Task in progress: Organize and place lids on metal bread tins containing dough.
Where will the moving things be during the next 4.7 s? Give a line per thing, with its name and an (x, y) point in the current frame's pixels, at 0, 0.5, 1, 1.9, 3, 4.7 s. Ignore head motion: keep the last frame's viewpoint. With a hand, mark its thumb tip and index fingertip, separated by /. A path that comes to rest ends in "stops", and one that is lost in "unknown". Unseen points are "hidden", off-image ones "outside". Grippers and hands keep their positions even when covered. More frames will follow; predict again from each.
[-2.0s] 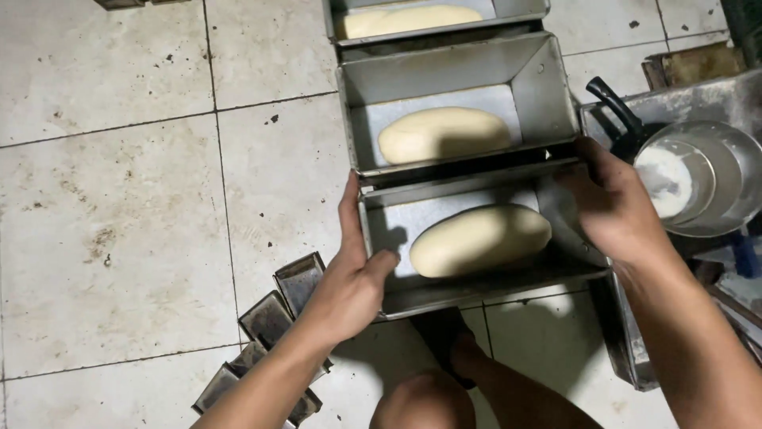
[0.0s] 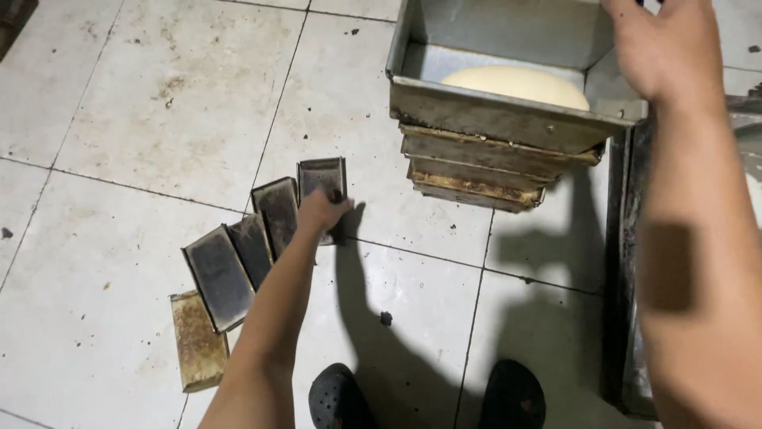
stained metal tin lid: (323, 194) (331, 177) (312, 72) outside outside (282, 58)
left hand: (352, 201)/(332, 192) (321, 190)/(310, 188) (313, 114)/(306, 114) (398, 88)/outside (278, 58)/outside (323, 122)/(322, 5)

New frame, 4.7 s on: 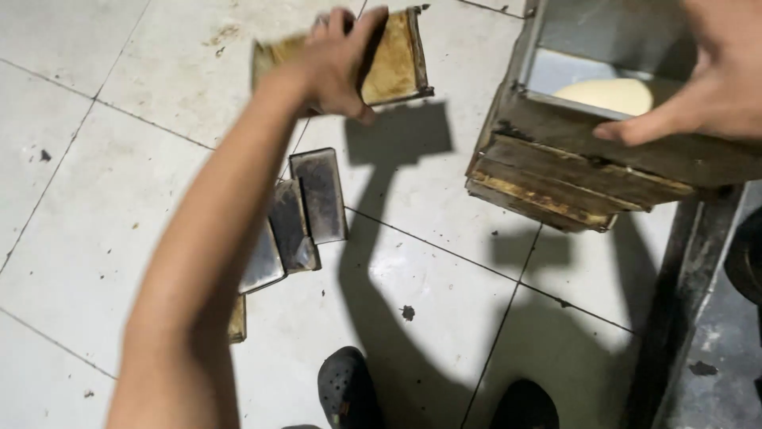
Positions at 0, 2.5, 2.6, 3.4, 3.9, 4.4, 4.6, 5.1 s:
stained metal tin lid: (343, 66) (399, 213) stops
stained metal tin lid: (319, 195) (326, 192) (329, 171) (411, 26) (400, 29) (409, 32) (412, 47) (461, 51)
left hand: (371, 132)/(390, 9) (335, 227)/(306, 163) (334, 212)/(314, 137) (344, 109)/outside (327, 109)/outside (334, 105)/outside (348, 139)/outside (403, 140)/outside

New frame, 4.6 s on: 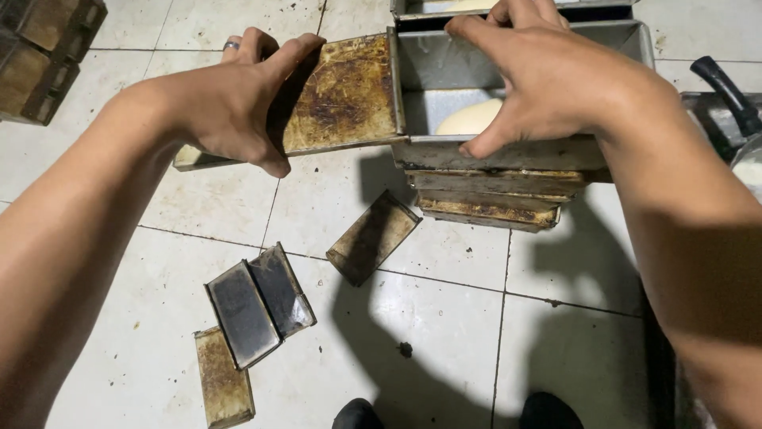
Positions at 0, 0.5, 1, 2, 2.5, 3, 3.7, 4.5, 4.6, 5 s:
stained metal tin lid: (295, 99) (344, 91) (324, 78) hidden hidden (517, 168) stops
stained metal tin lid: (243, 315) (243, 315) (243, 315) (243, 315) (240, 315) (191, 228) outside outside outside outside
left hand: (269, 183)/(320, 32) (319, 173)/(376, 26) (229, 34)/(230, 34) (285, 162)/(261, 146) (278, 315)/(259, 311) (168, 248)/(167, 237) (402, 78)/outside (273, 64)/outside (264, 62)/outside (254, 70)/outside
right hand: (480, 161)/(460, 19) (488, 163)/(460, 18) outside/(600, 3) unknown

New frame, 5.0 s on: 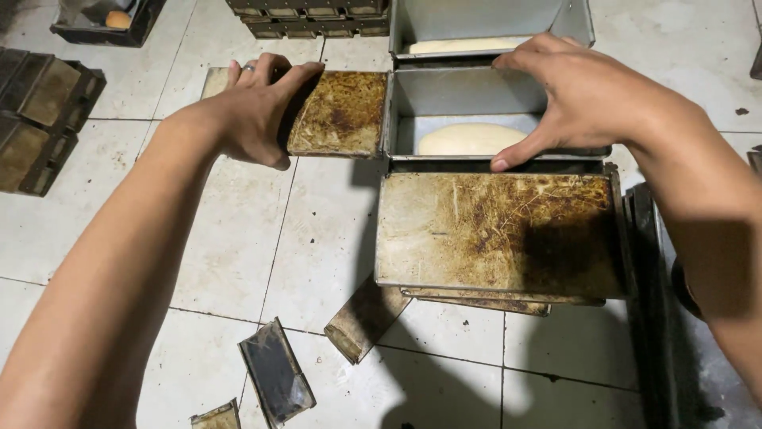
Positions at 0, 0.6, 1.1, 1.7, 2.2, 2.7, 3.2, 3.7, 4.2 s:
stained metal tin lid: (298, 112) (326, 113) (312, 114) (305, 126) (310, 138) (336, 130) (345, 138) (347, 152) (352, 161)
left hand: (266, 166)/(327, 65) (289, 172)/(357, 62) (287, 170)/(357, 67) (289, 180)/(354, 77) (310, 201)/(359, 87) (340, 201)/(391, 86) (345, 203)/(399, 89) (399, 117)/(383, 104) (408, 118)/(388, 129)
right hand: (505, 176)/(504, 60) (507, 188)/(504, 68) (507, 188)/(508, 71) (508, 194)/(507, 79) (505, 192)/(503, 81) (503, 188)/(499, 83) (429, 103)/(481, 105) (426, 121)/(474, 121) (429, 122)/(474, 124)

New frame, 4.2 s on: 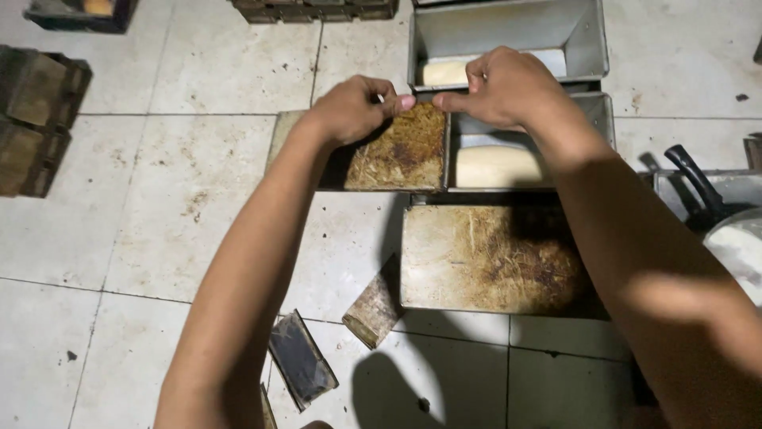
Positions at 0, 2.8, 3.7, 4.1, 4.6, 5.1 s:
stained metal tin lid: (360, 149) (613, 113) stops
bent stained metal tin lid: (301, 359) (308, 178) (503, 58) (377, 16) (397, 13) (406, 16)
left hand: (416, 102)/(393, 113) (263, 202)/(351, 141) (489, 144)/outside (373, 94)/outside (400, 93)/outside (402, 96)/outside
right hand: (436, 106)/(484, 108) (476, 118)/(495, 104) (603, 0)/outside (562, 58)/outside (548, 73)/outside (499, 23)/outside

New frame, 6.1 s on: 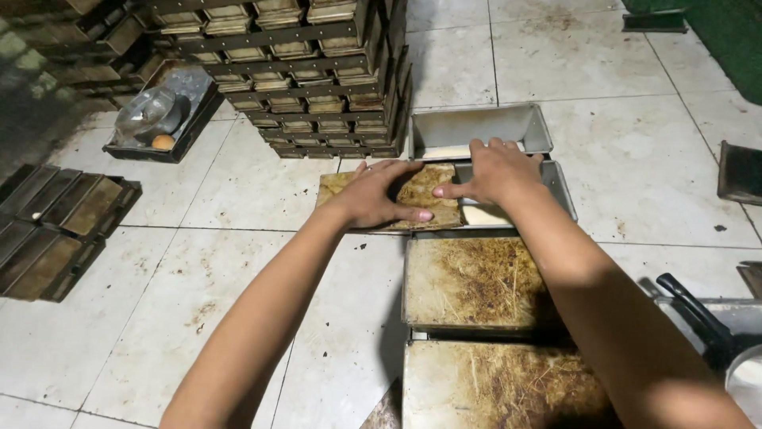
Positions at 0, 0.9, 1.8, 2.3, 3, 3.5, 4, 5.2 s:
bent stained metal tin lid: (391, 199) (391, 197) (395, 191) (415, 189) (485, 183) (488, 189) (482, 174) hidden
left hand: (433, 222)/(422, 164) (427, 230)/(429, 162) (386, 191)/(353, 164) (408, 196)/(371, 162) (473, 187)/(432, 132) (481, 193)/(439, 135) (383, 205)/(355, 179) outside
right hand: (436, 191)/(475, 155) (455, 228)/(480, 158) (463, 220)/(478, 154) (482, 193)/(501, 154) (533, 157)/(537, 163) (532, 206)/(551, 170) (485, 198)/(486, 153) outside

